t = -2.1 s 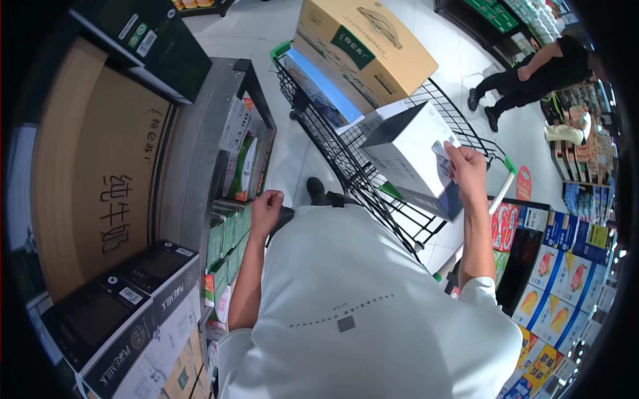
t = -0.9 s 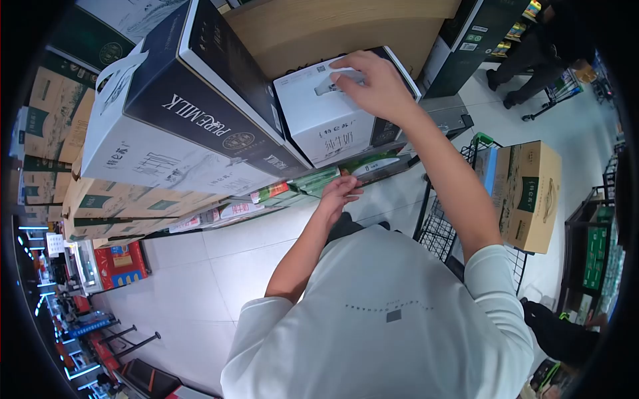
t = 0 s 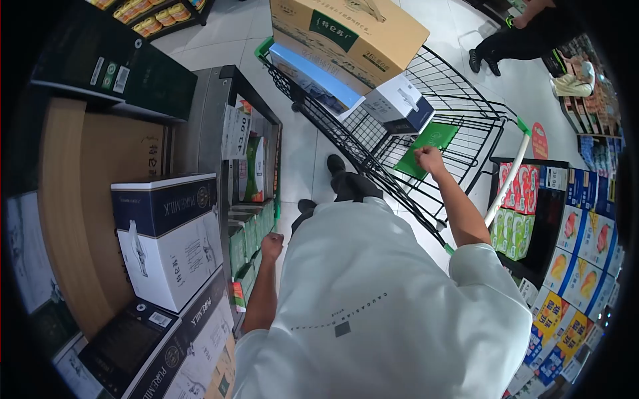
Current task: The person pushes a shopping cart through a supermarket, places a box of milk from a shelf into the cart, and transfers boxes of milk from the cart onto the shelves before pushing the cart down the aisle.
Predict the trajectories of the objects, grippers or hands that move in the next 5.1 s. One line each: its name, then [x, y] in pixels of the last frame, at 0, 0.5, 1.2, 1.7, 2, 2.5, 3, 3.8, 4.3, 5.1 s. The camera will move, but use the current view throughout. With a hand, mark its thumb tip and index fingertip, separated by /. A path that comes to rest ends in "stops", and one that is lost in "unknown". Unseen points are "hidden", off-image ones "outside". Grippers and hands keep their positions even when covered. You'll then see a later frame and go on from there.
white and navy Pure Milk box: [399, 105] [404, 107] [416, 117] [432, 146] [293, 143] [175, 102] [169, 111] [169, 116] stops
left hand: [283, 235]/[279, 237] [275, 214]/[275, 215] [268, 188]/[270, 191] [345, 188]/[350, 171] [326, 204]/[317, 178] [231, 124]/[244, 115] [208, 125]/[229, 123] [142, 176]/[116, 182] [170, 193]/[121, 184] [176, 182]/[127, 152]
right hand: [414, 151]/[416, 157] [405, 97]/[411, 89] [443, 106]/[443, 119] [553, 143]/[538, 158] [488, 86]/[448, 151] [102, 97]/[120, 87] [170, 38]/[173, 35] [195, 27]/[188, 47] [189, 28]/[186, 49] [194, 31]/[189, 53]

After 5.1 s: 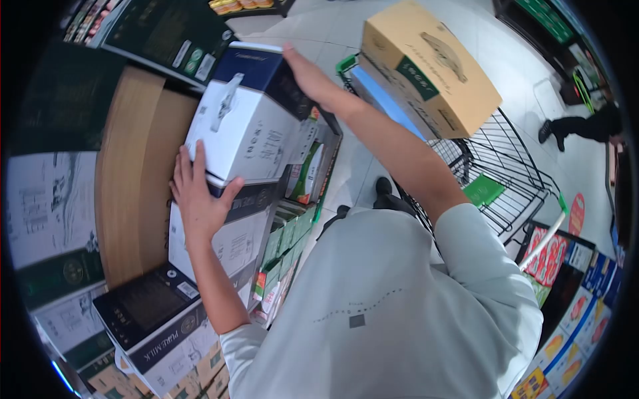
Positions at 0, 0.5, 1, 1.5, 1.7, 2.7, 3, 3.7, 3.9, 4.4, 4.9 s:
tan milk box with green label: [427, 70] [427, 70] [429, 77] [481, 175] [494, 174] [446, 172] [426, 169] stops
light blue milk box: [384, 100] [384, 100] [384, 100] [384, 100] [384, 100] [384, 100] [397, 103] [406, 132] [421, 165] [454, 183] [461, 181]
left hand: [246, 183]/[203, 142] [257, 204]/[239, 189] [323, 214]/[321, 216] [320, 265]/[319, 266] [313, 243]/[313, 246] [315, 261]/[315, 263] [316, 257]/[316, 258] [322, 267]/[322, 269] [315, 268]/[314, 271] [300, 225]/[301, 228] [314, 253]/[313, 257]
right hand: [289, 45]/[277, 60] [457, 41]/[470, 26] [453, 60]/[455, 71] [527, 156]/[522, 163] [533, 167]/[529, 171] [447, 156]/[447, 159] [410, 87]/[417, 83] [409, 112]/[415, 114] [428, 148]/[436, 149] [471, 171]/[478, 173] [483, 168]/[485, 171]

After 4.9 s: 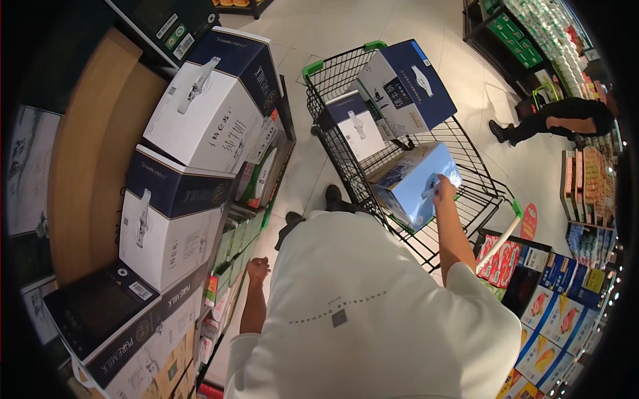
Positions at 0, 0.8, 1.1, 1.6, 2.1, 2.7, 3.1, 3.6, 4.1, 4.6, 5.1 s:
white and navy Pure Milk box: [356, 127] [354, 122] [357, 125] [387, 130] [194, 304] [78, 297] [82, 218] [95, 223] stops
left hand: [267, 257]/[265, 261] [280, 286]/[279, 287] [285, 289]/[283, 290] [279, 215]/[278, 216] [300, 238]/[287, 207] [162, 281]/[179, 263] [152, 286]/[172, 261] [268, 213]/[271, 216] [266, 231]/[264, 235] [280, 214]/[279, 218] [366, 224]/[362, 222]
right hand: [438, 175]/[440, 178] [351, 125]/[359, 118] [352, 121]/[356, 128] [416, 84]/[433, 102] [406, 266]/[508, 242] unknown

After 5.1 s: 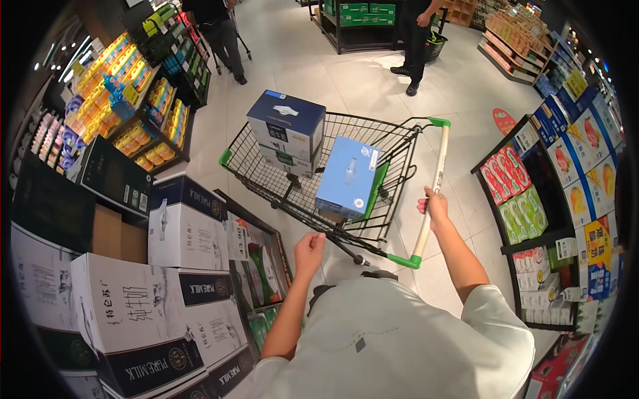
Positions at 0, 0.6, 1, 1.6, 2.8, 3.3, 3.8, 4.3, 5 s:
wire shopping cart with green trim: [334, 175] [349, 178] [336, 181] [309, 154] [289, 119] [303, 117] [305, 113] [307, 112] [314, 99]
left hand: [322, 235]/[322, 238] [365, 253]/[348, 258] [361, 258]/[341, 265] [358, 180]/[347, 184] [335, 125]/[329, 132] [345, 124]/[341, 130] [350, 124]/[348, 128] [348, 127]/[346, 131] [344, 119]/[339, 122]
right hand: [426, 187]/[426, 193] [422, 189]/[422, 186] [394, 174]/[400, 174] [382, 127]/[393, 135] [348, 84]/[356, 85] [356, 82]/[364, 82] [362, 85]/[368, 86] [366, 97]/[362, 88] [365, 92]/[363, 87]

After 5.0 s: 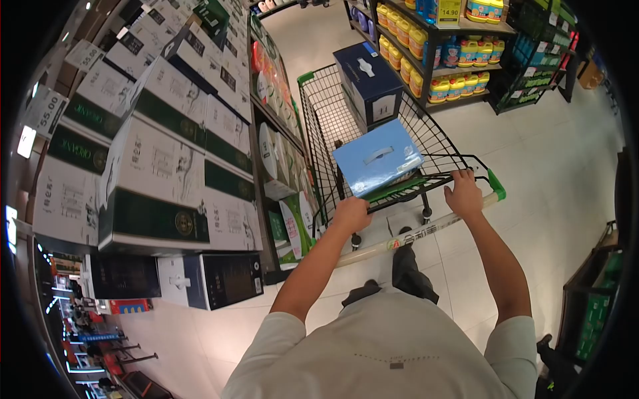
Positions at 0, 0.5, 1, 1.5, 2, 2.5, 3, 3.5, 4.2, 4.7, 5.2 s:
wire shopping cart with green trim: [374, 145] [382, 114] [369, 84] [351, 58] [343, 51] [339, 32] [332, 16] [321, 15] [320, 15] [322, 15] [318, 30]
left hand: [372, 215]/[363, 213] [380, 167]/[374, 162] [365, 118]/[358, 114] [337, 79]/[336, 76] [333, 60]/[332, 58] [338, 35]/[333, 35] [311, 90]/[310, 96] [303, 99]/[305, 104] [297, 96]/[298, 101] [298, 98]/[300, 103] [284, 80]/[284, 84]
right hand: [449, 189]/[455, 176] [453, 145]/[458, 135] [427, 92]/[431, 83] [393, 58]/[397, 50] [383, 41]/[384, 34] [377, 8]/[374, 4] [319, 21]/[327, 25] [316, 16]/[324, 19] [311, 16]/[323, 17] [320, 17]/[333, 15] outside

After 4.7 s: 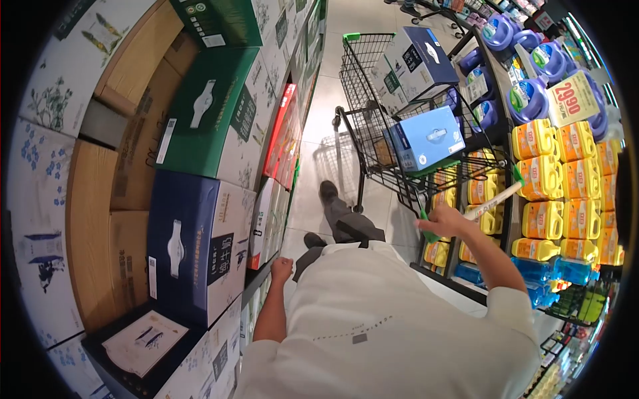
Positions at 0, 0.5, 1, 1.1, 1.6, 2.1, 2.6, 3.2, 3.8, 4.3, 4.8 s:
wire shopping cart with green trim: [419, 125] [388, 105] stops
navy-topped milk box with blue flowers: [421, 62] [421, 62] [422, 67] [420, 67] [390, 79] [152, 220] [141, 235] [161, 249] stops
left hand: [291, 259]/[290, 263] [283, 228]/[280, 234] [292, 202]/[289, 206] [291, 201]/[290, 206] [321, 170]/[314, 166] [258, 223]/[245, 220] [207, 264]/[226, 255] [211, 266]/[225, 261] [287, 188]/[288, 194] [283, 224]/[282, 231] [285, 216]/[286, 222]
right hand: [418, 225]/[436, 230] [438, 77]/[442, 75] [430, 54]/[436, 59] [431, 61]/[438, 62] [421, 13]/[440, 14] [60, 187]/[65, 116] [145, 114]/[132, 120] [267, 138]/[271, 137] [412, 106]/[416, 107] [402, 89]/[408, 89] [399, 84]/[405, 90]

